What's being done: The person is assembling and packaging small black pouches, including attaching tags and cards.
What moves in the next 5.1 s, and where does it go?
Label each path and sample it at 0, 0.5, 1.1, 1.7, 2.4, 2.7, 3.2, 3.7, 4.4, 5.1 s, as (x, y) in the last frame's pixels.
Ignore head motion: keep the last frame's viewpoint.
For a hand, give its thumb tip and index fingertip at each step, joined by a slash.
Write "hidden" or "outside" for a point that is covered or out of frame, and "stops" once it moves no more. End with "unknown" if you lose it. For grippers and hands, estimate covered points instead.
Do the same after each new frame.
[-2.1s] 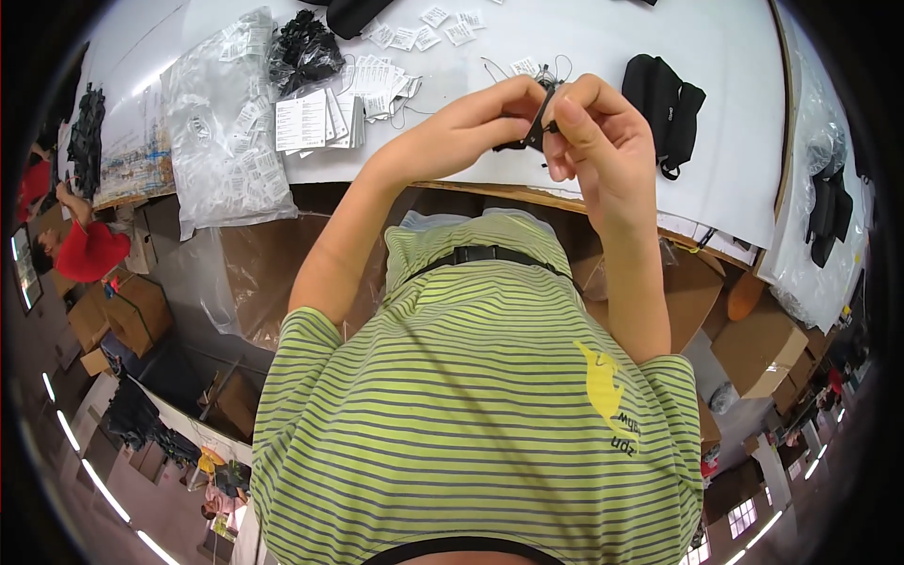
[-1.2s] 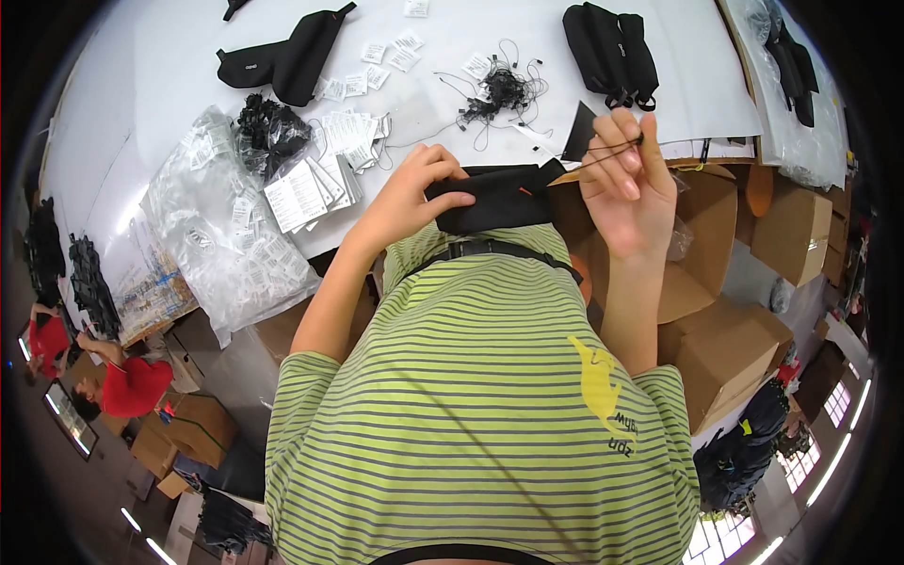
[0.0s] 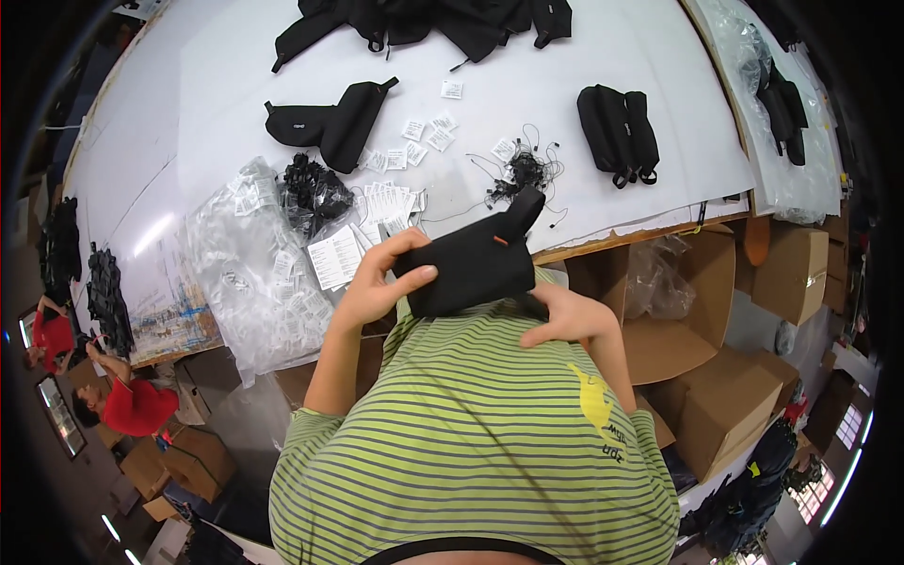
black zip pouch: (470, 266) (478, 266) (516, 319) (500, 274) (484, 264) (500, 253) (502, 223) (449, 197) (489, 235) (441, 200)
grey and white hang tag: (601, 192) (636, 167) (571, 228) hidden hidden hidden hidden hidden hidden hidden
small white desiccant packet: hidden hidden hidden (396, 160) (396, 160) (393, 153) (466, 168) hidden hidden hidden
left hand: (436, 277)/(432, 266) (451, 280)/(443, 263) (491, 342)/(489, 326) (482, 290)/(487, 277) (472, 207)/(475, 200) (406, 162)/(399, 148) (461, 165)/(456, 158) (453, 206)/(449, 171) (494, 228)/(493, 200) (433, 168)/(455, 171)
right hand: (513, 321)/(491, 282) (650, 179)/(602, 153) (583, 230)/(566, 250) (517, 286)/(539, 285) (511, 281)/(525, 270) (532, 272)/(537, 263) (530, 246)/(531, 236) (498, 237)/(503, 221) (528, 165)/(534, 160) (469, 261)/(483, 253)

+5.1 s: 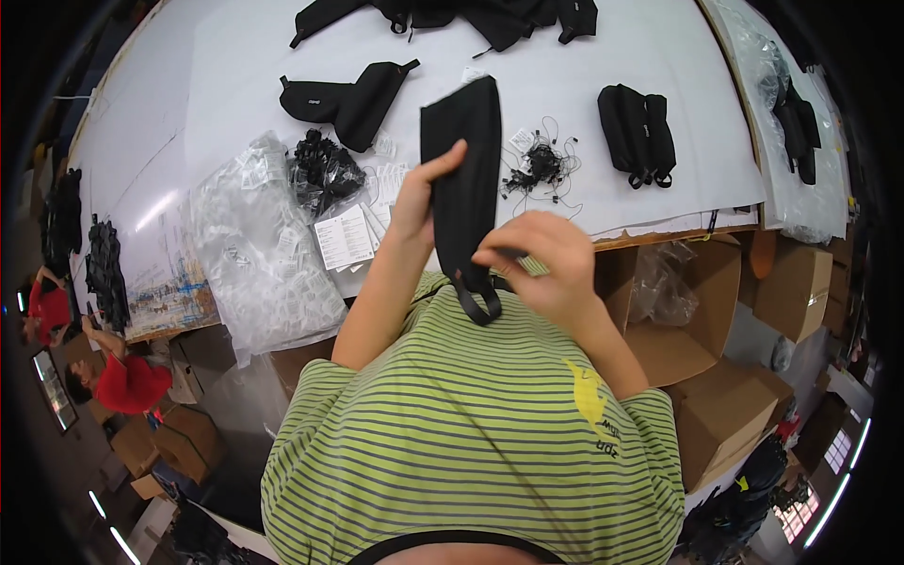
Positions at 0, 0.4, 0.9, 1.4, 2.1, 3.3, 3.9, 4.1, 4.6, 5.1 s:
black zip pouch: (463, 181) (474, 216) (434, 194) (483, 243) (492, 294) (659, 119) (676, 146) (670, 142) (578, 191) (521, 278)
left hand: (456, 148)/(477, 153) (484, 186)/(492, 165) (434, 135)/(455, 140) (438, 191)/(454, 192) (467, 258)/(468, 236) (353, 217)/(334, 204) (344, 243)/(303, 235) (340, 237)/(302, 228) (465, 221)/(464, 169) (442, 262)/(449, 235)
right hand: (489, 244)/(505, 236) (526, 185)/(543, 181) (474, 266)/(485, 248) (530, 248)/(499, 226) (532, 252)/(550, 241) (675, 148)/(682, 136) (675, 145)/(677, 149) (674, 144)/(677, 141) (594, 193)/(574, 186) (559, 281)/(553, 274)

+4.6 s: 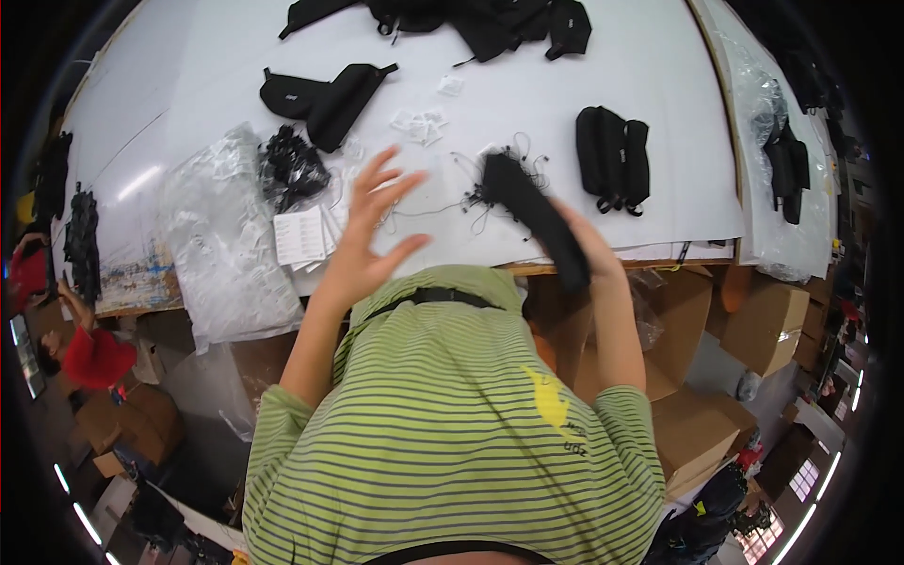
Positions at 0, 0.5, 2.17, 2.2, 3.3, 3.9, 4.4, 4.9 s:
black zip pouch: (534, 215) (432, 291) (670, 161) (675, 160) (653, 162) stops
grey and white hang tag: hidden hidden (299, 236) (299, 236) (295, 233) (383, 210) (385, 228) (398, 244)
black tag string: hidden hidden hidden hidden (466, 167) (414, 205) stops
left hand: (414, 235)/(415, 182) (388, 273)/(397, 248) (278, 231)/(256, 218) (279, 236)/(255, 223) (292, 235)/(271, 237) (403, 218)/(379, 192) (404, 221)/(397, 212) (404, 211)/(407, 213)
right hand: (558, 216)/(538, 207) (504, 304)/(499, 297) (686, 187)/(686, 181) (694, 186)/(691, 181) (476, 177)/(483, 175) (423, 197)/(425, 197) (422, 208)/(428, 206) (418, 213)/(423, 212)

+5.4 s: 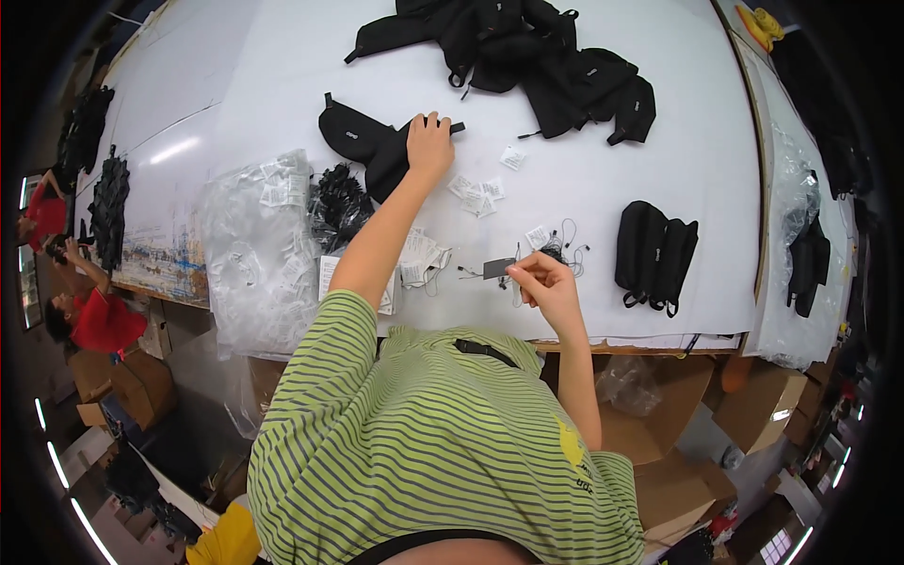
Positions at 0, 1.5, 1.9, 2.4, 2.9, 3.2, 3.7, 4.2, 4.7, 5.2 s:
black zip pouch: (397, 160) (454, 269) (453, 270) (450, 268) (464, 246) (473, 300) (467, 343) (461, 332) (450, 328) (464, 366)
grey and white hang tag: (499, 268) hidden hidden hidden (516, 329) (515, 339) (514, 356) (512, 374) (609, 350) (545, 283)
black tag string: (514, 260) (482, 311) (481, 312) (478, 317) hidden hidden hidden hidden (554, 337) hidden
left hand: (449, 141)/(449, 125) (471, 315)/(469, 312) (469, 320)/(467, 316) (472, 326)/(468, 321) (484, 330)/(487, 321) (447, 305)/(459, 297) (447, 345)/(463, 341) (438, 363)/(438, 343) (430, 342)/(426, 332) (438, 394)/(438, 384)
right hand: (511, 269)/(513, 275) (494, 304)/(497, 302) (488, 306)/(491, 308) (484, 310)/(488, 315) (476, 268)/(487, 262) (493, 308)/(499, 300) (491, 340)/(494, 335) (509, 369)/(513, 354) (614, 371)/(594, 343) (562, 297)/(543, 307)

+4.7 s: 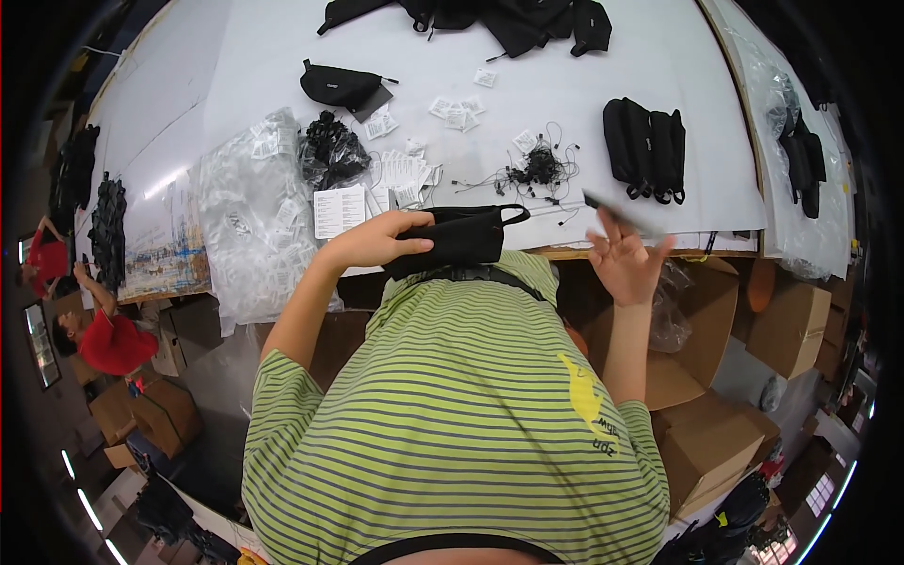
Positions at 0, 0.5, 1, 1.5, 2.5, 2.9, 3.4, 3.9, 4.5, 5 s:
black zip pouch: (452, 237) (471, 262) (488, 257) (480, 240) (440, 153) (466, 171) (503, 196) (457, 159) (443, 155) (435, 150)
grey and white hang tag: (623, 218) (537, 163) hidden hidden hidden hidden hidden hidden hidden hidden
left hand: (431, 248)/(426, 243) (447, 290)/(446, 283) (471, 267)/(470, 249) (431, 145)/(424, 144) (450, 156)/(447, 139) (478, 173)/(474, 158) (511, 183)/(516, 178) (455, 141)/(471, 144) (439, 131)/(465, 144) (430, 129)/(454, 141)
right hand: (634, 229)/(604, 210) (557, 170)/(540, 183) (509, 240)/(523, 238) (513, 268)/(531, 251) (487, 196)/(505, 196) (529, 190)/(517, 195) (556, 136)/(564, 136) (497, 229)/(506, 226) (472, 246)/(487, 240) (470, 234)/(483, 228)

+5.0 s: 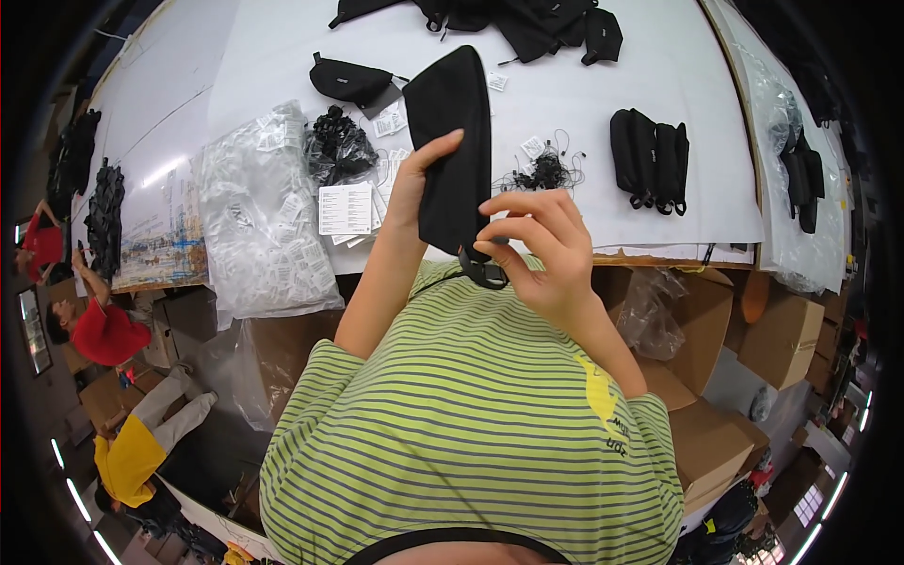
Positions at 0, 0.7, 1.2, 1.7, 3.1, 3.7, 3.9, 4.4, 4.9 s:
black zip pouch: (452, 153) (491, 190) (451, 151) (462, 174) (507, 190) (497, 186) (495, 186) (482, 183) (469, 183)
left hand: (446, 131)/(469, 144) (490, 170)/(497, 156) (438, 134)/(461, 148) (473, 155)/(490, 159) (493, 196)/(503, 176) (509, 206)/(484, 150) (483, 206)/(468, 158) (487, 204)/(456, 164) (480, 202)/(480, 179)
right hand: (486, 238)/(500, 233) (530, 160)/(545, 154) (482, 230)/(497, 218) (495, 216)/(510, 204) (557, 167)/(576, 142) (509, 232)/(524, 234) (533, 210)/(543, 212) (511, 217)/(521, 216) (499, 219)/(503, 218)

